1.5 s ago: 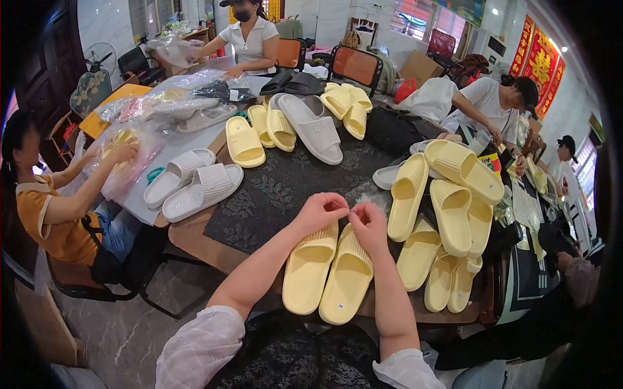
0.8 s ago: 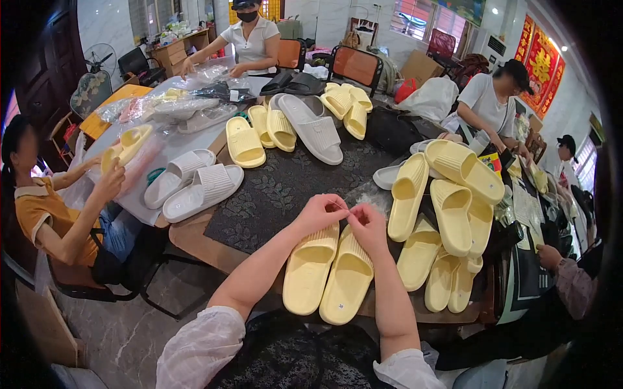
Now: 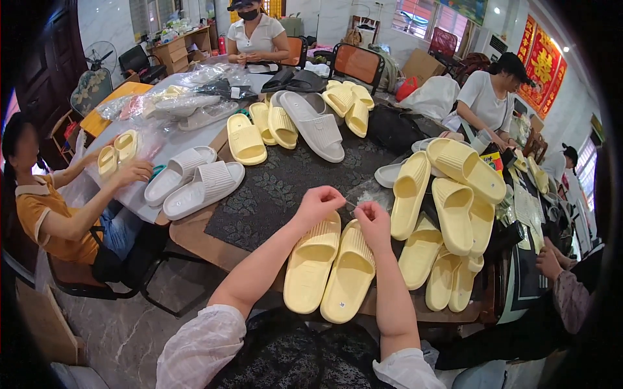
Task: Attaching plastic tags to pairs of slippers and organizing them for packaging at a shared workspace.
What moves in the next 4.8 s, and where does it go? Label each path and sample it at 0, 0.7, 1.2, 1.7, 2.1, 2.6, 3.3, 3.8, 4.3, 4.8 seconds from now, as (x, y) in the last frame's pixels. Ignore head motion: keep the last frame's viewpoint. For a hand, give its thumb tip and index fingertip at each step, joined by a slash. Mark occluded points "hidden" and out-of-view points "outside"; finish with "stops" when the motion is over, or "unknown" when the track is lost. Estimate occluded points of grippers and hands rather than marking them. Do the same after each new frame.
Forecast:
left hand: (344, 203)/(342, 203) (343, 201)/(341, 201) (343, 203)/(341, 203) (345, 207)/(342, 207) (343, 203)/(341, 203) (342, 201)/(340, 202) (341, 201)/(339, 201) (335, 193)/(332, 195) (343, 201)/(340, 200) (267, 193)/(261, 170)
right hand: (355, 210)/(357, 209) (356, 209)/(357, 208) (352, 212)/(354, 210) (352, 212)/(354, 211) (353, 211)/(355, 210) (352, 212)/(354, 212) (353, 211)/(356, 211) (353, 223)/(359, 221) (325, 265)/(346, 262) (325, 262)/(345, 259)

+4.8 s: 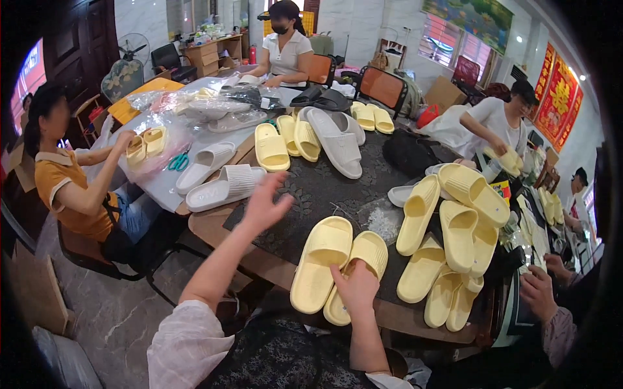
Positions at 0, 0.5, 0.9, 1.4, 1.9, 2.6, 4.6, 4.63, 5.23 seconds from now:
pair of yellow slippers: (340, 268) (339, 268) (339, 275) (393, 280) (483, 195) (473, 205) stops
pair of light grey slippers: (219, 178) (224, 177) (260, 224) (319, 266) (323, 268) (333, 267) (339, 279) stops
left hand: (286, 198)/(283, 175) (225, 178)/(222, 152) (256, 210)/(258, 196) (329, 259)/(331, 244) (337, 261)/(336, 250) (352, 263)/(351, 251) (367, 227)/(370, 220) (367, 227)/(370, 221) (365, 226)/(365, 223)
right hand: (332, 268)/(352, 268) (334, 265)/(352, 265) (337, 281)/(351, 287) (390, 309)/(408, 298) (485, 195)/(493, 197) (367, 234)/(378, 225) (375, 230)/(377, 226) (374, 230)/(376, 226) (371, 230)/(372, 231)

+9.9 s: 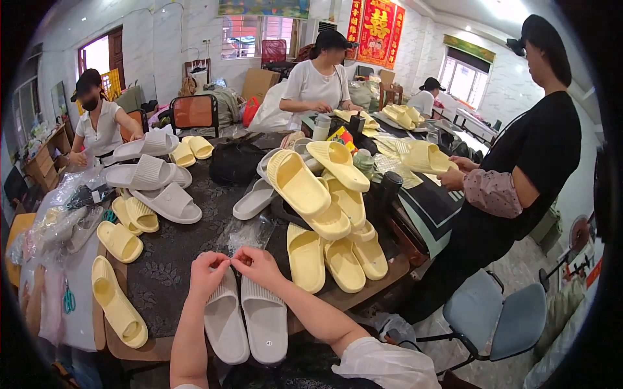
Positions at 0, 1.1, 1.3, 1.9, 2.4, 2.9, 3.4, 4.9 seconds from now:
pair of light grey slippers: (245, 315) (245, 315) (245, 315) (245, 315) (245, 315) (245, 315) (245, 315) (304, 191)
left hand: (226, 262)/(224, 260) (225, 261)/(224, 260) (225, 262)/(224, 260) (224, 261)/(223, 260) (227, 261)/(225, 260) (227, 260)/(226, 261) (221, 256)/(220, 257) (167, 269)/(170, 267)
right hand: (235, 259)/(239, 258) (236, 257)/(239, 255) (236, 256)/(240, 254) (236, 254)/(240, 254) (236, 254)/(237, 253) (235, 254)/(236, 254) (238, 250)/(240, 247) (303, 198)/(319, 199)

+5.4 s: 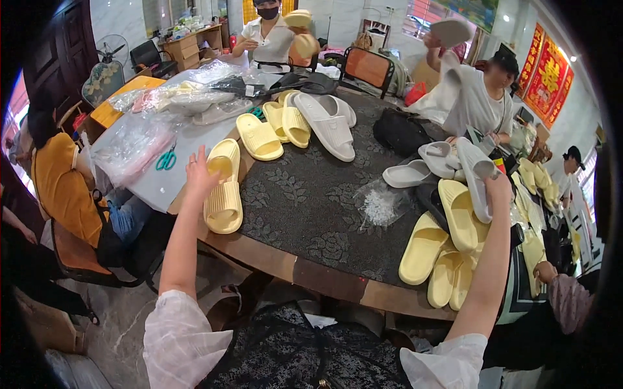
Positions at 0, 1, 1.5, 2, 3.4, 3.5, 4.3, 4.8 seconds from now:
yellow ribbed slipper: (222, 170) (309, 246) (304, 248) (293, 248) (326, 253) (326, 253) (315, 254) (312, 253)
yellow ribbed slipper: (223, 208) (297, 255) (295, 260) (339, 252) (361, 252) stops
left hand: (218, 167)/(207, 145) (295, 243)/(275, 215) (284, 237)/(263, 208) (286, 228)/(287, 208) (345, 277)/(352, 258) (343, 287)/(348, 275) (319, 213)/(309, 214) (319, 214)/(315, 213)
right hand: (489, 178)/(498, 180) (325, 262)/(338, 246) (323, 265)/(335, 252) (327, 254)/(324, 248) (364, 295)/(360, 294) (350, 285)/(346, 283) (322, 247)/(329, 254) (316, 242)/(322, 248)

